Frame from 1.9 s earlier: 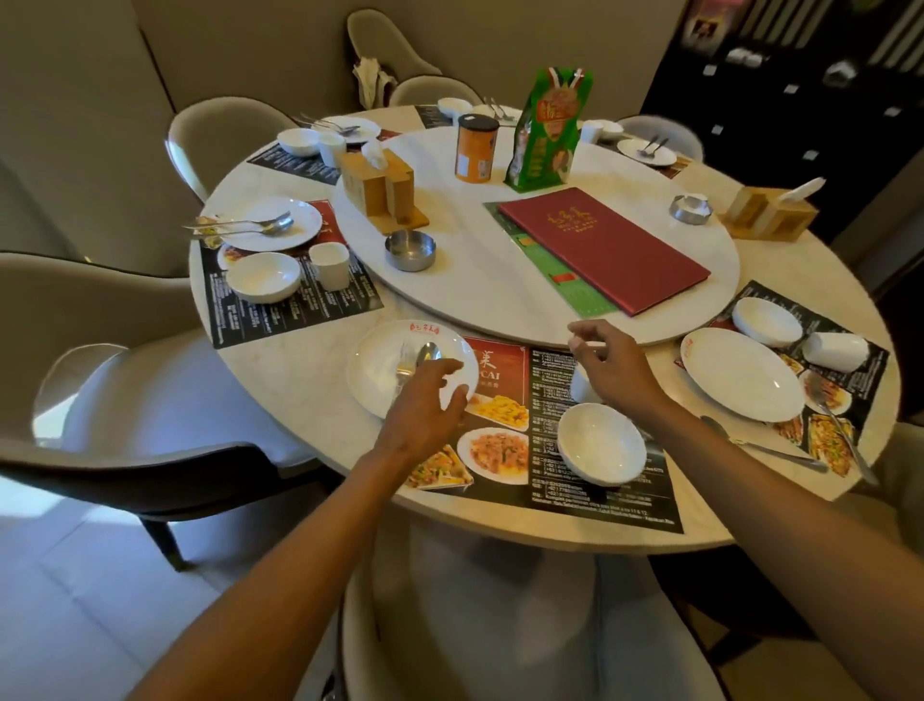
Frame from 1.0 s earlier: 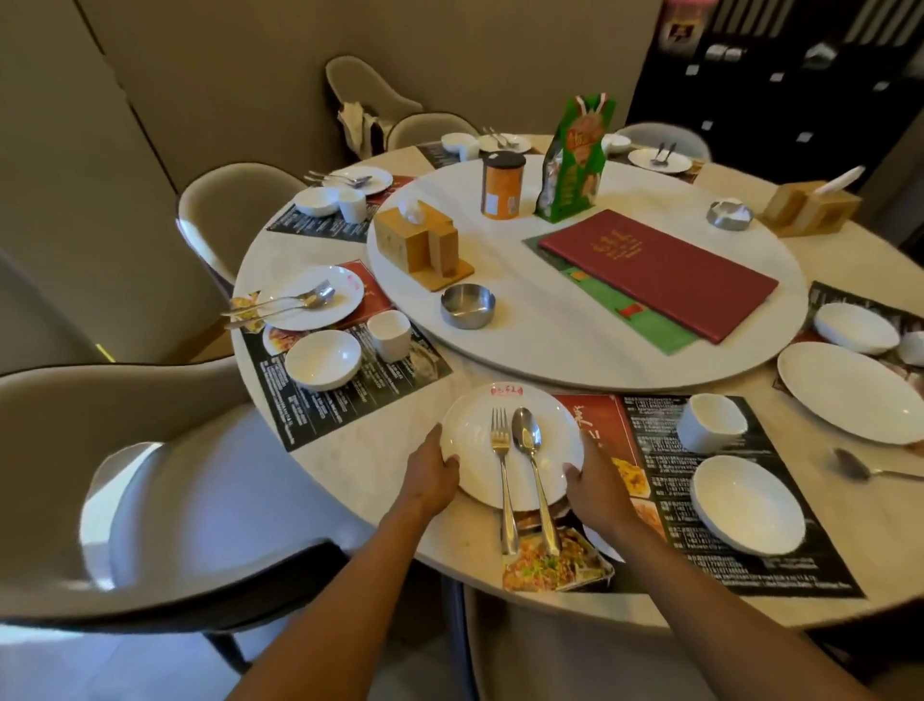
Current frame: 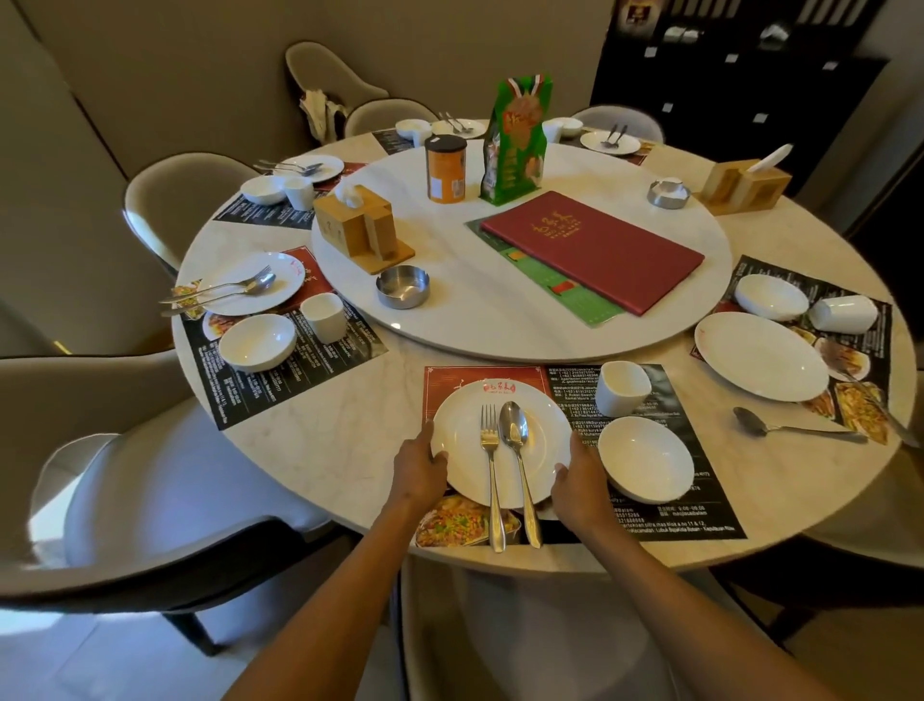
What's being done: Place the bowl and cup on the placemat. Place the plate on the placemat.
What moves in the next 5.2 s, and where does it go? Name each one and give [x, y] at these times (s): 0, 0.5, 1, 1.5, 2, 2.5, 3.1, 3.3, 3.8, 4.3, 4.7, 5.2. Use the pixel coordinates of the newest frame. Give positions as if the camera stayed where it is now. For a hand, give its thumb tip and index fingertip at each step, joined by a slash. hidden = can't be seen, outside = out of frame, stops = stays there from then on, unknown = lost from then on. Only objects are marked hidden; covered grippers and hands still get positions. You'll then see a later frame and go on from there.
metal fork: [492, 473] [494, 475] [488, 443] [486, 441] [493, 478] stops
metal spoon: [521, 468] [522, 467] [517, 448] [519, 449] [525, 469] stops
left hand: [447, 449]/[439, 415] [452, 462]/[437, 423] [517, 484]/[502, 444] [513, 483]/[500, 446] [562, 393]/[556, 352] [918, 484]/[875, 418] outside outside outside outside outside/[899, 324] outside/[884, 396]
right hand: [556, 466]/[567, 430] [556, 478]/[568, 430] [517, 474]/[511, 437] [514, 478]/[513, 441] [615, 398]/[621, 364] outside outside outside outside outside outside/[899, 319] [891, 378]/[891, 378]

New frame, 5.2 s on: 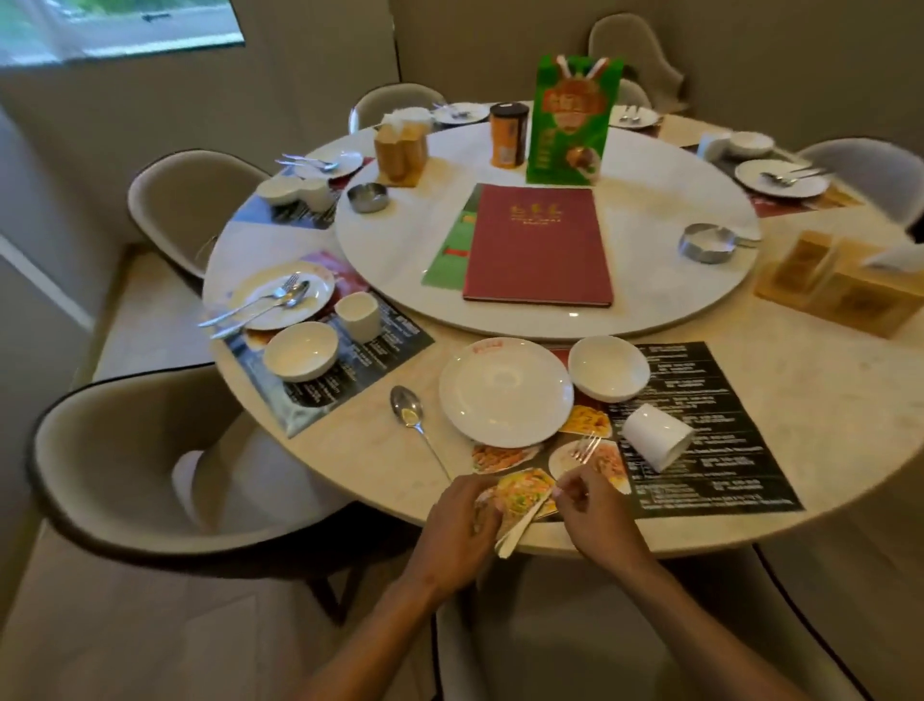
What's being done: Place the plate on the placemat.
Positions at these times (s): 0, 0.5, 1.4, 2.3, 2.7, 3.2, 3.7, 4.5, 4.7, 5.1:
white plate with red logo: [505, 390] [505, 390] [505, 390] [505, 390] [505, 390] [505, 390] [498, 397] [479, 403] stops
metal spoon: [424, 437] [425, 441] [414, 467] [513, 421] [510, 425] [509, 422] [486, 430] stops
metal fork: [547, 496] [548, 492] [568, 508] [589, 477] [548, 429] [529, 419] [507, 431] stops
small white cup: [657, 435] [657, 435] [657, 435] [657, 435] [657, 435] [657, 435] [657, 435] [657, 433] [652, 436] [698, 398]
left hand: [504, 499]/[501, 475] [441, 443]/[425, 439] [415, 472]/[418, 477] [512, 423]/[500, 418] [505, 423]/[501, 416] [504, 404]/[497, 399] [455, 426]/[435, 398] [625, 442]/[615, 403] [626, 456]/[602, 418] [627, 459]/[606, 419]
right hand: [554, 486]/[556, 488] [552, 474]/[561, 502] [560, 487]/[566, 500] [584, 473]/[580, 460] [542, 423]/[543, 408] [531, 410]/[534, 402] [540, 433]/[558, 392] [653, 441]/[682, 410] [639, 457]/[682, 412] [696, 420]/[718, 369]

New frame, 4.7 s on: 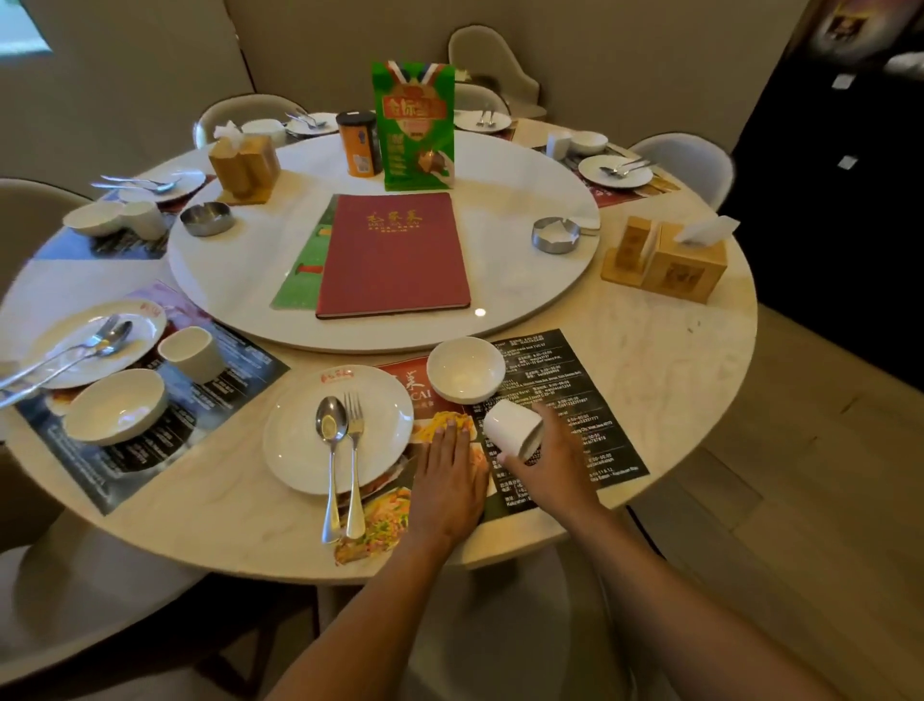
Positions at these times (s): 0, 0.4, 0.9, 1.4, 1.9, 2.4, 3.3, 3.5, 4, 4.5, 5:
small white cup: [513, 429] [549, 384] [528, 346] [526, 352] [530, 351] [530, 351] [530, 351] [530, 351] [524, 351] [516, 358] [516, 358]
small white bowl: [465, 370] [465, 370] [465, 370] [465, 370] [465, 370] [469, 370] [544, 421] [548, 418] [548, 419] [548, 419] [539, 421]
left hand: [484, 457]/[463, 421] [488, 458]/[467, 421] [488, 459]/[466, 424] [488, 457]/[466, 424] [489, 432]/[473, 394] [461, 371]/[430, 350] [551, 437]/[500, 406] [550, 438]/[506, 405] [485, 458]/[450, 428] [485, 458]/[450, 429] [516, 422]/[487, 393]
right hand: [497, 454]/[533, 401] [546, 407]/[560, 354] [531, 362]/[515, 316] [527, 376]/[514, 317] [499, 437]/[494, 401] [469, 406]/[501, 351] [568, 459]/[575, 391] [574, 452]/[573, 387] [511, 362]/[520, 319] [537, 363]/[547, 331] [566, 407]/[566, 380]

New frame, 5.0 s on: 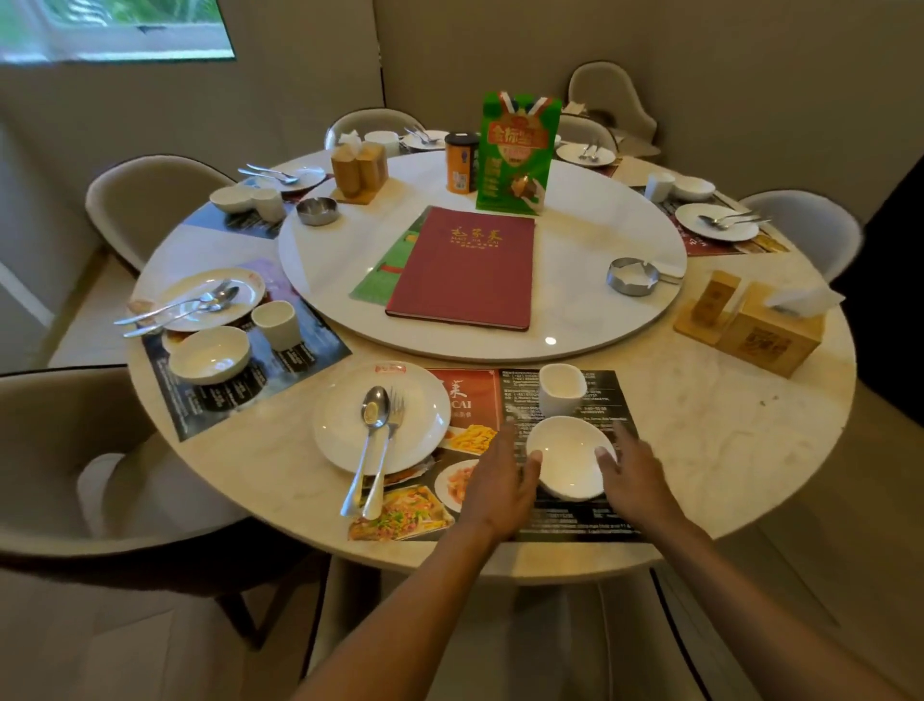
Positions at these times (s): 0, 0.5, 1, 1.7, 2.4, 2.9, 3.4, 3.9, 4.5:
white plate with red logo: [381, 416] [384, 417] [406, 425] [442, 456] [448, 433] stops
metal spoon: [365, 445] [365, 445] [391, 456] [430, 489] [434, 452] stops
metal fork: [385, 449] [385, 449] [409, 458] [449, 494] [452, 463] [468, 463] stops
left hand: [542, 450]/[521, 416] [299, 428]/[295, 407] [338, 439]/[338, 408] [379, 468]/[370, 435] [436, 482]/[440, 448] [440, 484]/[442, 448] [440, 483]/[440, 448] [440, 486]/[441, 450] [468, 545]/[462, 504]
right hand: [598, 449]/[606, 422] [418, 441]/[439, 407] [447, 451]/[464, 409] [481, 501]/[509, 458] [441, 480]/[449, 447] [467, 481]/[466, 444] [470, 475]/[470, 450] [486, 493]/[492, 461] [543, 549]/[544, 514]

